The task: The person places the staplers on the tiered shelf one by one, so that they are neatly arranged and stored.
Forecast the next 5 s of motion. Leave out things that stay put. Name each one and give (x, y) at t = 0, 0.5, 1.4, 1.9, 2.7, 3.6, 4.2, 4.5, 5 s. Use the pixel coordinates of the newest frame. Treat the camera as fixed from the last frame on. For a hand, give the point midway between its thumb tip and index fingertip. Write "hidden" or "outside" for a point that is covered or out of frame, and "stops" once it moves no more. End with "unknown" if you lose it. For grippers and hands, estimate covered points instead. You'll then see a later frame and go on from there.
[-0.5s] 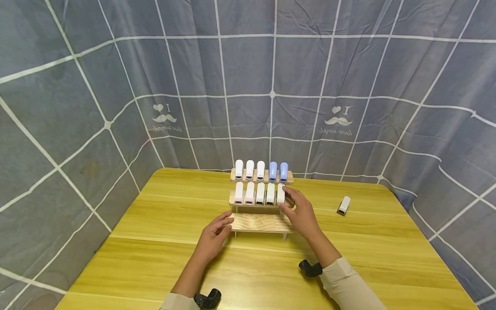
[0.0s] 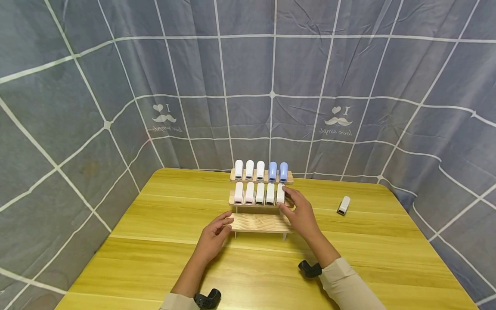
small white stapler: (344, 205) (344, 205) (344, 205) (344, 205) (344, 204) (340, 201) (326, 197) (317, 195) (300, 194)
right hand: (277, 196) (279, 196) (329, 200) (345, 201) (343, 204) (339, 200) (325, 197) (315, 195) (298, 193)

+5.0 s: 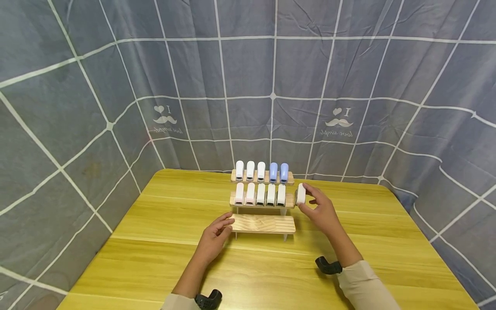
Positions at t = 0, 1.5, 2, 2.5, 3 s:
small white stapler: (301, 195) (286, 195) stops
right hand: (298, 194) (284, 195) (282, 195) (283, 196) (301, 206)

